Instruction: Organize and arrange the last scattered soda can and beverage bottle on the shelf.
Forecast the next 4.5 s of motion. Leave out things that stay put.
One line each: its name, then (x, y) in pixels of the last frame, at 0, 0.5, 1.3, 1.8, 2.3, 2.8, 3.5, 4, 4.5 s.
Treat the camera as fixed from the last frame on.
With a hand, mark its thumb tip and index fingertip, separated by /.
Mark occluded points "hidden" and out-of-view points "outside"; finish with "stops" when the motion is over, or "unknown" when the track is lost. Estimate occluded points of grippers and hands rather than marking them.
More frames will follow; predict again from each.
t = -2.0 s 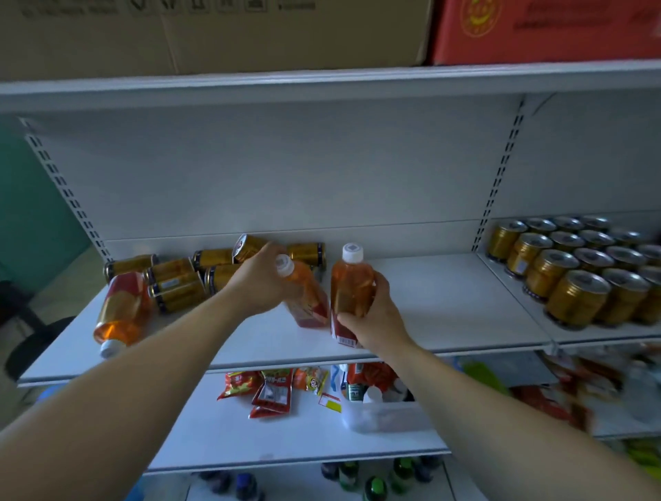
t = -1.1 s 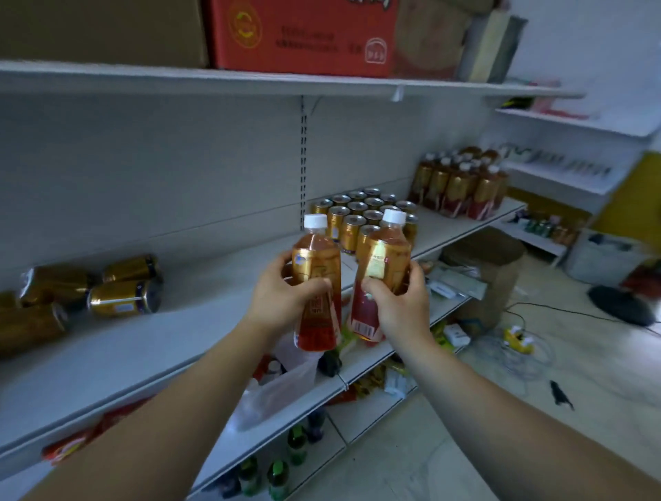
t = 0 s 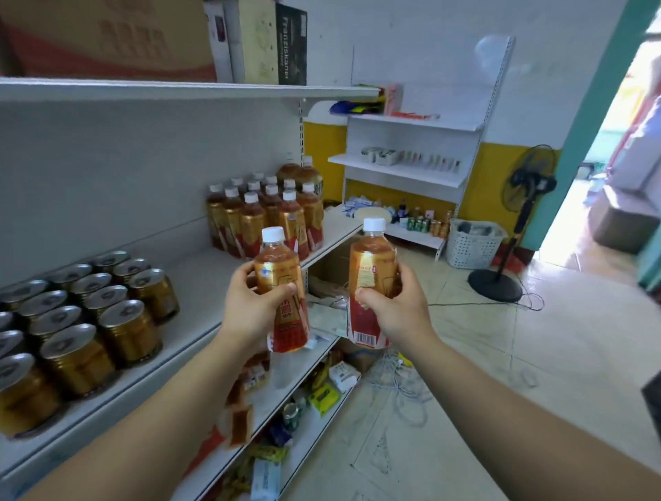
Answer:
orange drink bottle with white cap: (281, 292) (265, 245) (278, 236) stops
orange drink bottle with white cap: (371, 284) (325, 223) (325, 215) (307, 225) (247, 248) (231, 248) (226, 247) (227, 241) (230, 237)
left hand: (293, 285)/(265, 263) (276, 241)/(257, 232) (290, 243)/(268, 225) (249, 293)/(220, 280) (227, 321)/(204, 302) (233, 305)/(203, 289) (245, 269)/(206, 266) (244, 262)/(205, 263) (244, 263)/(208, 260)
right hand: (354, 289)/(375, 263) (315, 235)/(329, 215) (308, 239)/(311, 212) (294, 254)/(296, 225) (235, 275)/(233, 245) (227, 276)/(221, 252) (305, 276)/(310, 265) (312, 249)/(322, 232) (314, 247)/(312, 232)

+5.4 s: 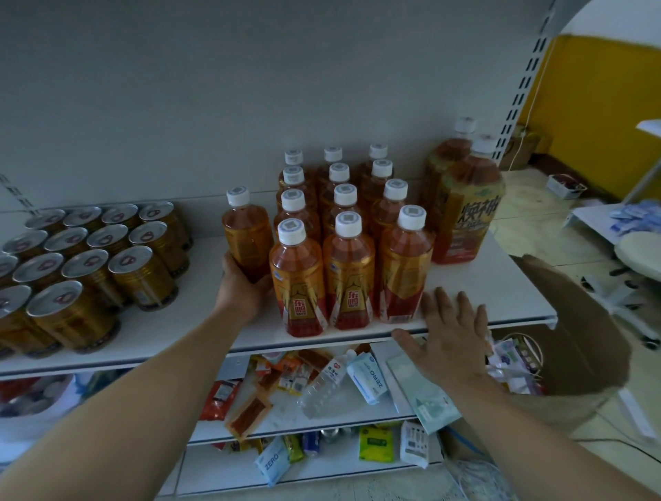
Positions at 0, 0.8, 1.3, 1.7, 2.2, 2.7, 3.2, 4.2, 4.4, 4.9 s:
orange drink bottle with white cap: (249, 238) (255, 213) (257, 201) stops
left hand: (271, 273)/(240, 252) (280, 243)/(256, 231) (271, 230)/(257, 226) (274, 239)/(256, 223) (276, 263)/(258, 239) (248, 344)/(233, 312) outside/(45, 432) outside outside outside
right hand: (394, 323)/(425, 305) (398, 318)/(429, 308) (399, 320)/(429, 307) (399, 318)/(430, 307) (396, 322)/(424, 306) (391, 326)/(419, 294) (229, 409)/(288, 352) outside outside outside

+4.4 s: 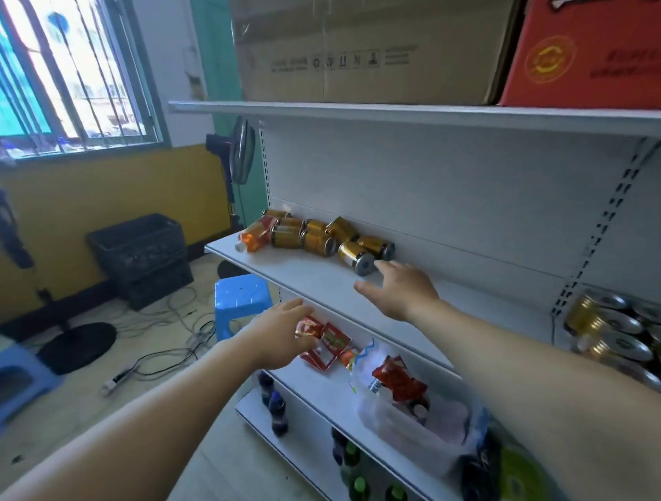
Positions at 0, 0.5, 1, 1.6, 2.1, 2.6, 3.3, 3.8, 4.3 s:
gold drink can: (287, 238) (287, 238) (291, 237) (292, 242) (310, 255) (326, 259) (359, 295) (577, 439) outside
gold drink can: (356, 257) (356, 257) (353, 256) (342, 261) (354, 271) (374, 277) (400, 334) outside outside
left hand: (320, 335)/(318, 301) (271, 256)/(273, 237) (286, 245)/(288, 221) (290, 251)/(292, 236) (311, 271)/(315, 243) (328, 277)/(331, 251) (357, 313)/(370, 278) (579, 483)/(599, 406) outside
right hand: (357, 282)/(376, 263) (328, 251)/(352, 244) (346, 268)/(362, 249) (328, 254)/(357, 241) (345, 280)/(370, 260) (355, 282)/(380, 267) (378, 328)/(417, 327) outside outside

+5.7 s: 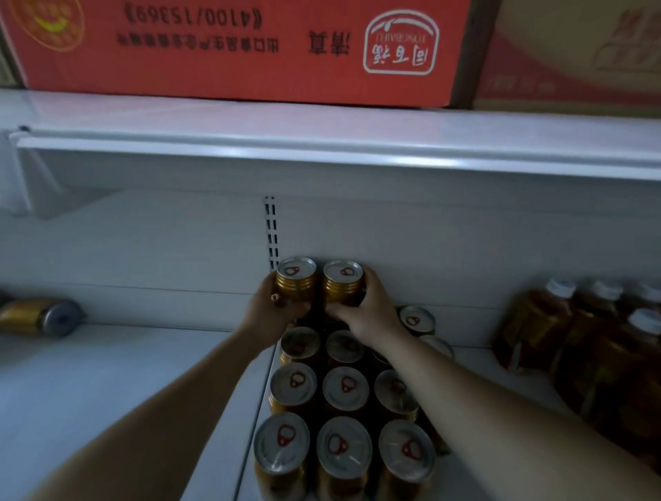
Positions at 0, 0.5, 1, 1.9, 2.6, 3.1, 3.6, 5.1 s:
gold drink can: (343, 287) (347, 287) (339, 274) hidden hidden hidden hidden (343, 281)
left hand: (308, 309)/(290, 275) (290, 321)/(285, 287) (240, 388)/(239, 326) outside outside outside outside outside
right hand: (320, 307)/(345, 268) (333, 295)/(364, 267) (277, 326)/(302, 286) outside outside outside outside unknown

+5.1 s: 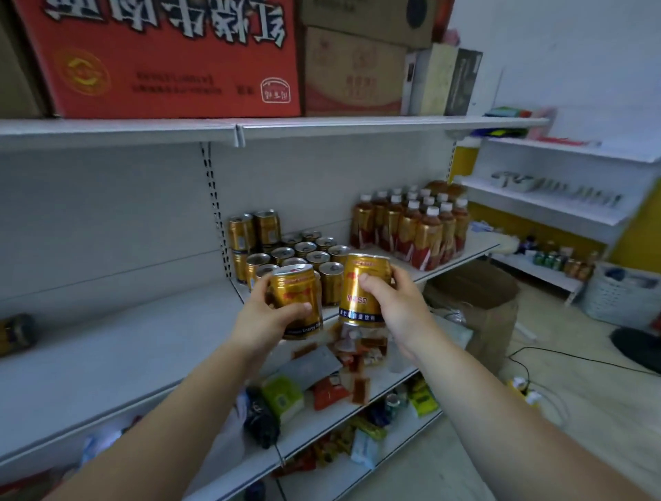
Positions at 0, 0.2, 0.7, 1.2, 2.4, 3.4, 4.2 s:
gold drink can: (296, 300) (283, 276) (256, 238) stops
gold drink can: (365, 289) (338, 262) (302, 232) (283, 234) stops
left hand: (311, 305)/(287, 270) (297, 279)/(276, 250) (268, 246)/(247, 223) (266, 253)/(243, 229) (187, 304)/(152, 286) outside outside
right hand: (359, 273)/(369, 262) (333, 251)/(342, 241) (294, 227)/(306, 216) (276, 240)/(282, 221) (197, 239)/(191, 215) outside outside

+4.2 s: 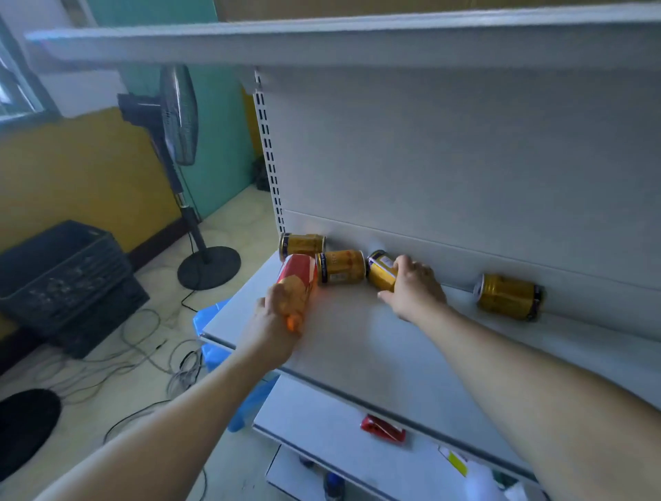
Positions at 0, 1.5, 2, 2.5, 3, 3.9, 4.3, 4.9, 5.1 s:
orange drink bottle with white cap: (293, 289) (367, 305) (543, 409) hidden hidden outside outside outside outside
gold drink can: (384, 272) (477, 335) outside hidden hidden outside outside outside outside
left hand: (293, 323)/(283, 285) (390, 336)/(362, 303) (548, 459)/(535, 378) unknown
right hand: (377, 293)/(399, 268) (458, 330)/(482, 307) outside unknown

